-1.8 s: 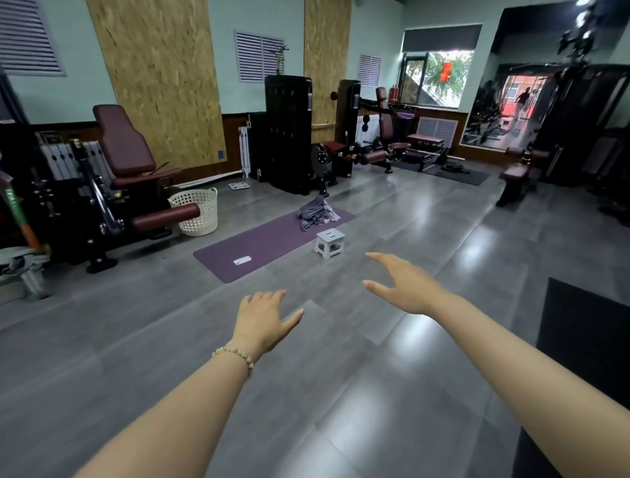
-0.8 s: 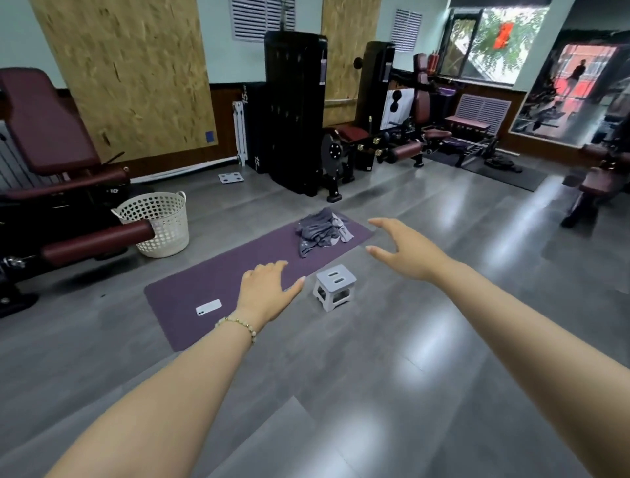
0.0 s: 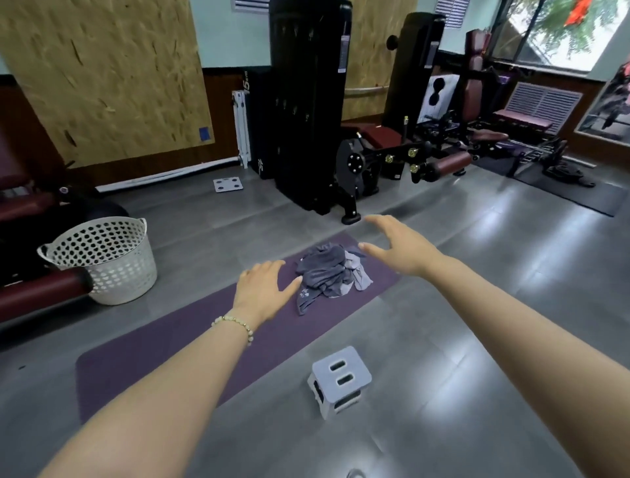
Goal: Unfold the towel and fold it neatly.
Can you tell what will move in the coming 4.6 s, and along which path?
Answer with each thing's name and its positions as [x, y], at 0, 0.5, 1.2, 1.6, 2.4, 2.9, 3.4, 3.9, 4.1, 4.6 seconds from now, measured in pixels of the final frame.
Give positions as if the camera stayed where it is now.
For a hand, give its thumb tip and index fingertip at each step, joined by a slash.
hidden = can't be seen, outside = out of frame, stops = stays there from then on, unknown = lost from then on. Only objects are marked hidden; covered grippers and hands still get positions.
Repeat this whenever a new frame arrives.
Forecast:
dark gray towel with white logo: [323, 269] [323, 269] [323, 269] [323, 269] [319, 263] [305, 255] [265, 247] [240, 245] [242, 252] [256, 270]
left hand: [299, 278]/[282, 263] [295, 195]/[283, 193] [301, 186]/[292, 187] [304, 229]/[297, 226] [297, 242]/[303, 247] [291, 240]/[287, 236] [265, 219]/[262, 219] [233, 208]/[231, 210] [233, 208]/[234, 206] [213, 237]/[215, 245]
right hand: [359, 243]/[364, 215] [331, 175]/[331, 162] [324, 181]/[323, 177] [323, 231]/[324, 226] [302, 248]/[302, 250] [288, 228]/[291, 232] [271, 222]/[267, 227] [245, 213]/[248, 219] [247, 210]/[241, 217] [262, 234]/[259, 239]

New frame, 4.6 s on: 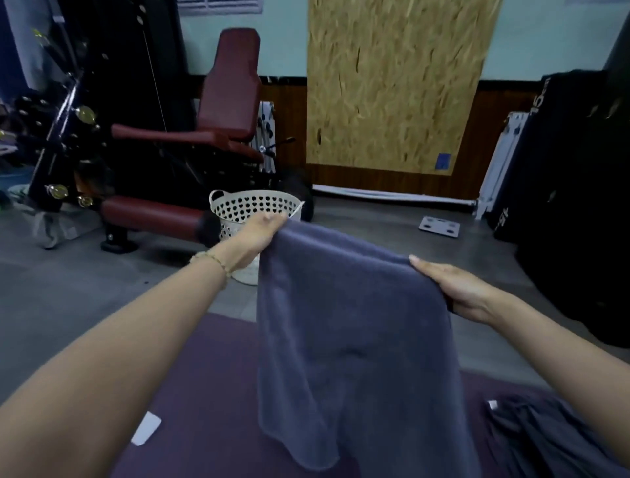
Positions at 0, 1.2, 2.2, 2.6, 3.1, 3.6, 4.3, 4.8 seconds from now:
dark gray towel with white logo: [354, 345] [302, 426] [300, 426] [309, 425] [355, 439] [409, 445] [425, 452] outside
left hand: [291, 207]/[290, 231] [256, 385]/[258, 395] [359, 397]/[350, 414] [379, 401]/[366, 398] [418, 394]/[412, 401] [473, 386]/[472, 401] [477, 383]/[476, 395] [485, 380]/[477, 379]
right hand: [404, 260]/[391, 271] [348, 415]/[344, 414] [437, 454]/[465, 471] [439, 411]/[433, 415] [451, 428]/[444, 426] [480, 413]/[466, 410] [491, 430]/[481, 437] outside

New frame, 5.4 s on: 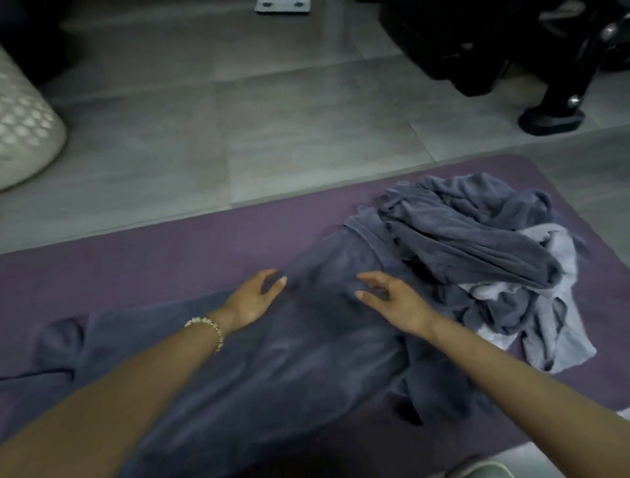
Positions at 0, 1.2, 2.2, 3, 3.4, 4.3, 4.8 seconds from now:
dark gray towel with white logo: [256, 370] [185, 367] [167, 319] [123, 327] [119, 342] [130, 337] [103, 364]
left hand: [286, 278]/[275, 269] [46, 343]/[40, 356] [24, 375]/[21, 367] outside outside outside outside
right hand: [355, 295]/[355, 278] [166, 306]/[174, 306] [41, 351]/[62, 333] outside outside [9, 421]/[2, 391] [165, 291]/[168, 262]

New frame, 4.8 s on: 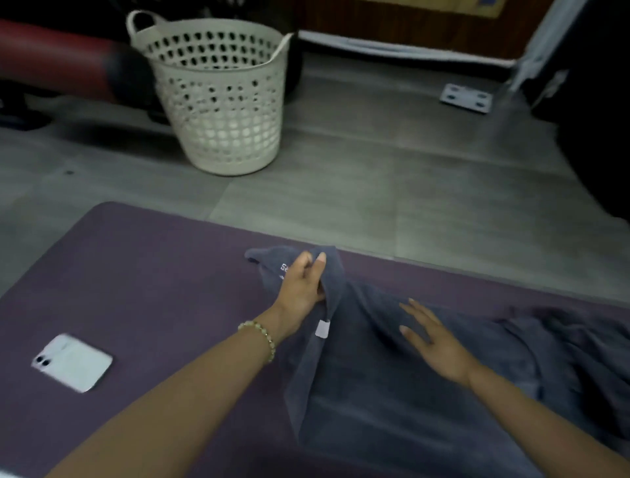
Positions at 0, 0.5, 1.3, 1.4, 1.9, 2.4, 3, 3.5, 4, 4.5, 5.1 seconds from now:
dark gray towel with white logo: [384, 375] [485, 400] [492, 409] [505, 416] [574, 411] outside outside [555, 434] [566, 447] [500, 426] outside
left hand: [323, 257]/[318, 270] [535, 314]/[531, 335] [543, 363]/[536, 384] [541, 359]/[535, 381] [581, 262]/[583, 298] outside outside [598, 171]/[621, 209] [474, 187]/[501, 207] [495, 207]/[521, 213] outside/[546, 327]
right hand: [399, 328]/[396, 302] [623, 435]/[621, 434] outside/[624, 477] [629, 461]/[619, 455] outside outside outside [608, 403]/[578, 396] [626, 392]/outside [530, 389]/[521, 368] [619, 380]/[566, 387]

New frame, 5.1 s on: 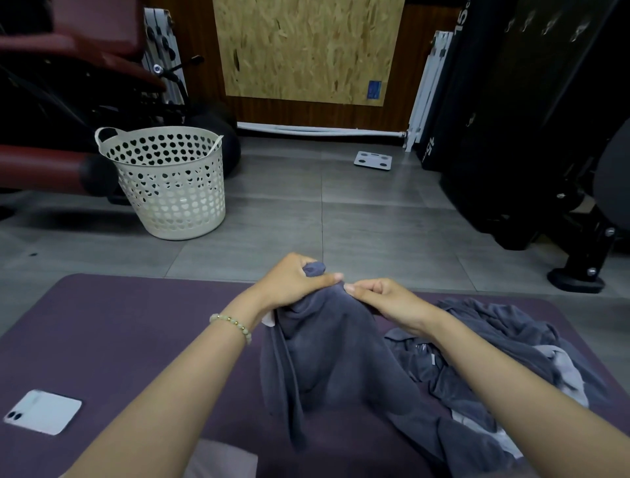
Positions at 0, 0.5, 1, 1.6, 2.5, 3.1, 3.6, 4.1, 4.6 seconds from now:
dark gray towel with white logo: [325, 350] [331, 309] [331, 368] [318, 403] [341, 316] [344, 318] [344, 340] [341, 339] [348, 341]
left hand: [343, 274]/[301, 269] [297, 219]/[274, 239] [309, 319]/[286, 333] [299, 364]/[294, 375] [348, 251]/[360, 256] [318, 214]/[314, 233] [355, 240]/[370, 241] [344, 238]/[349, 248] [355, 243]/[361, 256]
right hand: [343, 289]/[336, 302] [406, 306]/[402, 306] [377, 326]/[383, 341] [332, 364]/[332, 365] [363, 247]/[351, 253] [392, 253]/[371, 268] [375, 252]/[360, 255] [378, 249]/[374, 249] [389, 242]/[380, 253]

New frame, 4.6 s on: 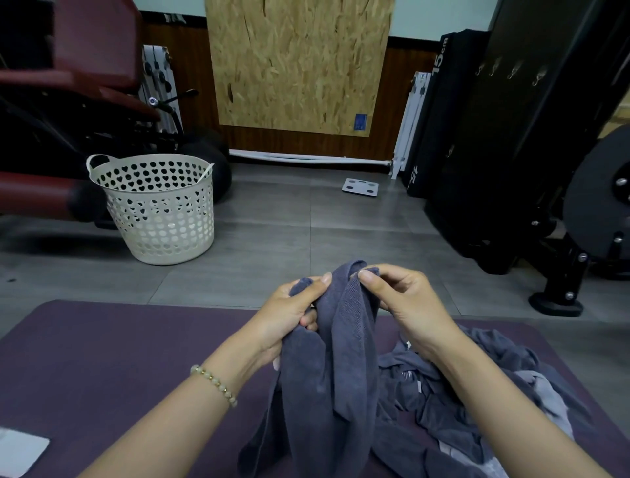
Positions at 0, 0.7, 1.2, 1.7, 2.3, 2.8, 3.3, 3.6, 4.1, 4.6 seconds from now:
dark gray towel with white logo: [325, 370] [344, 295] [331, 307] [305, 292] [263, 306] [262, 324] [255, 405] stops
left hand: [330, 272]/[337, 285] [203, 195]/[223, 224] [234, 189]/[236, 199] [179, 201]/[186, 209] [164, 198]/[175, 215] [167, 289]/[171, 312] [177, 382]/[177, 387] [183, 357]/[180, 364] [201, 350]/[195, 352] [215, 382]/[207, 377]
right hand: [359, 273]/[352, 283] [472, 234]/[472, 237] [479, 219]/[476, 223] [446, 222]/[448, 223] [373, 216]/[378, 215] [349, 309]/[351, 305] [327, 384]/[327, 380] [323, 359]/[329, 358] [321, 350]/[326, 352] [291, 362]/[301, 370]

